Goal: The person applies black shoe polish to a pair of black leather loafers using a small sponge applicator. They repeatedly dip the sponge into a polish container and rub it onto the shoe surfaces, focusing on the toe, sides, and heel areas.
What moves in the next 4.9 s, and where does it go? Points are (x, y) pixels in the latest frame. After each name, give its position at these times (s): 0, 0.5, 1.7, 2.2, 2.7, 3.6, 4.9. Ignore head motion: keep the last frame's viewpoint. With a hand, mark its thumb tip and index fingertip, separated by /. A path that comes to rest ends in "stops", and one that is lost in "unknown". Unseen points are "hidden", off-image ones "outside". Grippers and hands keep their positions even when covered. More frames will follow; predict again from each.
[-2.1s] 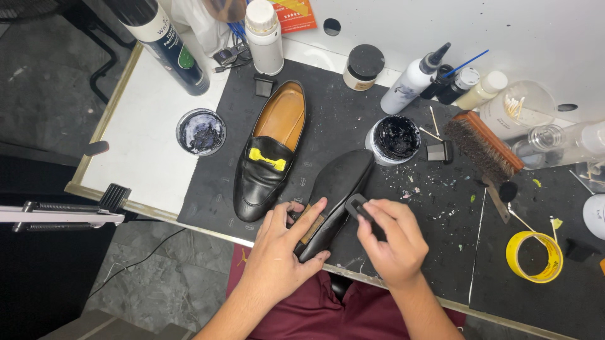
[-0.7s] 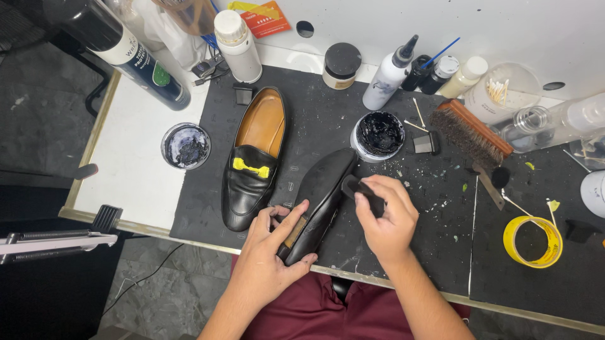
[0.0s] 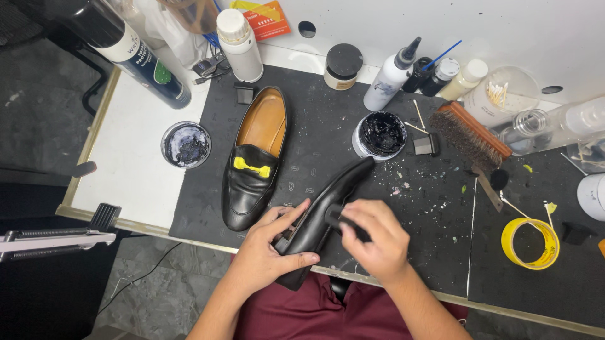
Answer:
black leather loafer: (320, 215) (311, 201) (310, 194) (310, 197) (345, 245) (310, 228) (308, 216)
small black sponge applicator: (344, 220) (397, 128) (314, 219) (335, 197) (414, 204) (358, 243) (313, 266)
left hand: (317, 263)/(308, 203) (306, 239)/(293, 189) (308, 241)/(269, 189) (308, 247)/(271, 191) (310, 263)/(331, 198) (297, 196)/(305, 176) (312, 181)/(311, 177)
right hand: (343, 221)/(348, 210) (397, 132)/(403, 119) (319, 222)/(319, 211) (334, 206)/(334, 194) (424, 207)/(415, 196) (363, 248)/(360, 235) (320, 262)/(318, 250)

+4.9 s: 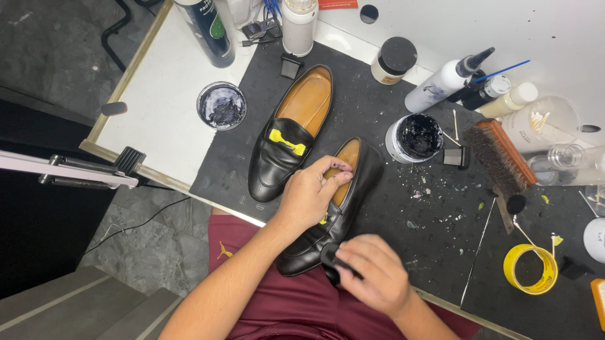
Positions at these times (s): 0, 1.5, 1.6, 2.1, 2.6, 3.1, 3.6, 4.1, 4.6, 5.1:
black leather loafer: (337, 210) (340, 210) (341, 211) (342, 225) (341, 229) (344, 223) (344, 225) stops
small black sponge applicator: (337, 262) (375, 217) (365, 234) (369, 237) (372, 226) (450, 138) (435, 140) (378, 222) (400, 191) (385, 206)
left hand: (350, 176)/(347, 170) (345, 169)/(350, 164) (345, 169)/(352, 165) (348, 179)/(359, 183) (349, 184)/(357, 199) (330, 177)/(355, 193) (330, 179)/(342, 203) (333, 184)/(355, 193) (334, 189)/(356, 196) (337, 193)/(358, 197)
right hand: (343, 258)/(347, 247) (374, 225)/(380, 215) (366, 238)/(371, 228) (371, 238)/(377, 226) (369, 225)/(376, 214) (449, 140)/(463, 126) (432, 142)/(440, 133) (379, 224)/(387, 211) (395, 200)/(406, 189) (389, 206)/(398, 194)

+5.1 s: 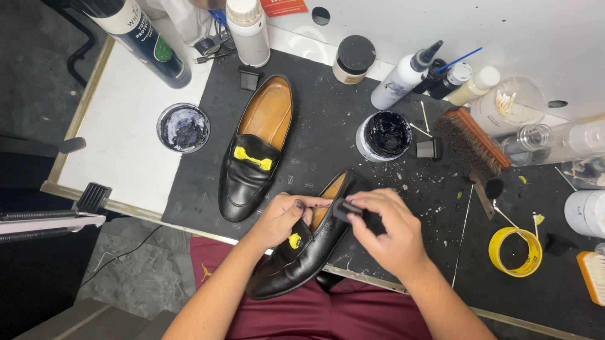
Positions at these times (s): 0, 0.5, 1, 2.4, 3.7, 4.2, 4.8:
small black sponge applicator: (350, 212) (344, 237) (365, 210) (324, 250) (346, 205) (325, 234) (326, 225)
left hand: (304, 203)/(330, 202) (306, 205)/(330, 199) (310, 207)/(330, 200) (308, 201)/(330, 198) (299, 200)/(326, 202) (285, 190)/(304, 202) (284, 191)/(304, 202)
right hand: (355, 211)/(361, 198) (342, 238)/(351, 226) (365, 214)/(374, 204) (326, 257)/(333, 245) (344, 215)/(351, 204) (327, 235)/(330, 221) (328, 233)/(327, 218)

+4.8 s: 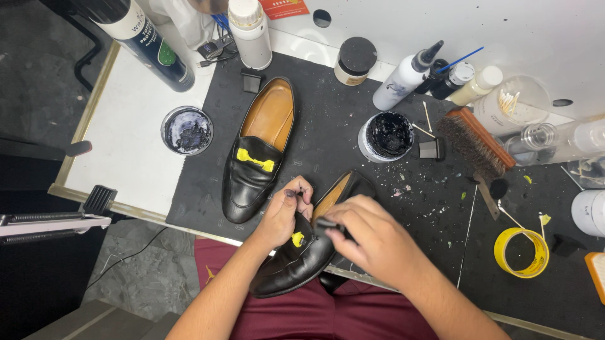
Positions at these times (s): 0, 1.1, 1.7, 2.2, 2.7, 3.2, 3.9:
black leather loafer: (313, 241) (319, 237) (323, 229) (342, 243) (369, 229) (378, 236) (382, 211)
small black sponge applicator: (329, 227) (355, 234) (415, 209) (410, 135) (399, 135) (444, 181) (443, 225)
left hand: (287, 192)/(306, 203) (290, 194)/(311, 203) (299, 195)/(307, 196) (319, 233)/(328, 214) (358, 303)/(356, 267) (336, 250)/(334, 214) (369, 247)/(335, 223)
right hand: (331, 235)/(330, 220) (351, 236)/(365, 229) (420, 215)/(434, 205) (410, 141)/(423, 131) (394, 138)/(405, 129) (452, 185)/(457, 176) (442, 234)/(454, 214)

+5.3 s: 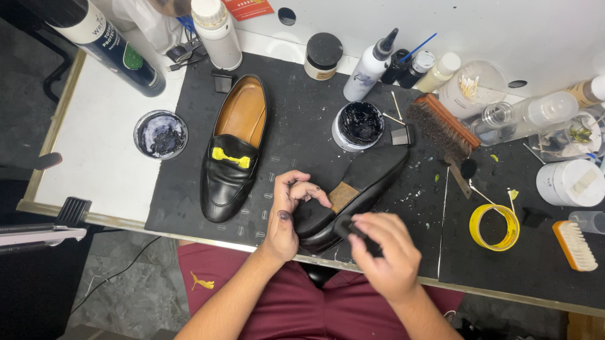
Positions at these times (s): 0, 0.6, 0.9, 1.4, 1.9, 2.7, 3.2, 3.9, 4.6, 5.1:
black leather loafer: (354, 196) (359, 196) (358, 195) (358, 194) (356, 194) (342, 195) (338, 197) (352, 195) (357, 200) (364, 210)
small black sponge applicator: (354, 231) (394, 204) (367, 216) (382, 202) (374, 208) (365, 210) (358, 202) (334, 236) (355, 236) (352, 259)
left hand: (283, 212)/(307, 177) (291, 217)/(314, 174) (288, 217)/(311, 174) (288, 215)/(311, 173) (279, 204)/(306, 173) (250, 186)/(290, 172) (249, 188)/(290, 173) (259, 193)/(300, 173) (281, 202)/(327, 170) (296, 211)/(337, 172)
right hand: (357, 232)/(366, 220) (389, 206)/(398, 199) (369, 218)/(378, 210) (381, 204)/(390, 198) (374, 212)/(386, 206) (366, 214)/(378, 206) (359, 207)/(368, 200) (336, 241)/(345, 229) (358, 238)/(366, 232) (356, 260)/(366, 255)

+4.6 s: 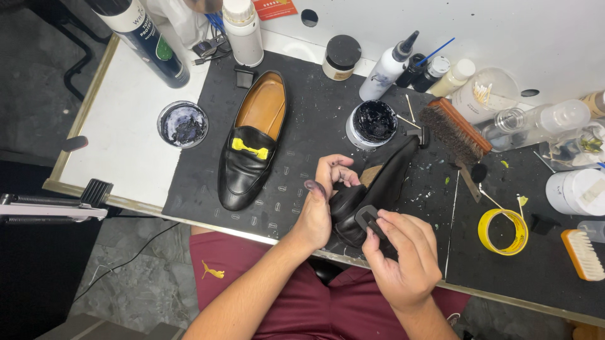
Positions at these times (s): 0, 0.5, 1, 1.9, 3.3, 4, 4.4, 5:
black leather loafer: (377, 189) (384, 198) (399, 200) (383, 191) (314, 167) (319, 166) stops
small black sponge applicator: (372, 224) (369, 245) (404, 239) (368, 252) (325, 227) (330, 225) (326, 220) (374, 170)
left hand: (306, 184)/(347, 162) (321, 193)/(357, 164) (346, 197)/(372, 166) (311, 175)/(346, 161) (242, 185)/(272, 174) (244, 179)/(275, 169) (247, 178)/(277, 170) (244, 182)/(276, 171)
right hand: (375, 227)/(385, 219) (372, 248)/(384, 241) (402, 247)/(415, 240) (381, 255)/(385, 245) (328, 228)/(332, 217) (337, 222)/(340, 214) (334, 224)/(335, 213) (379, 172)/(385, 160)

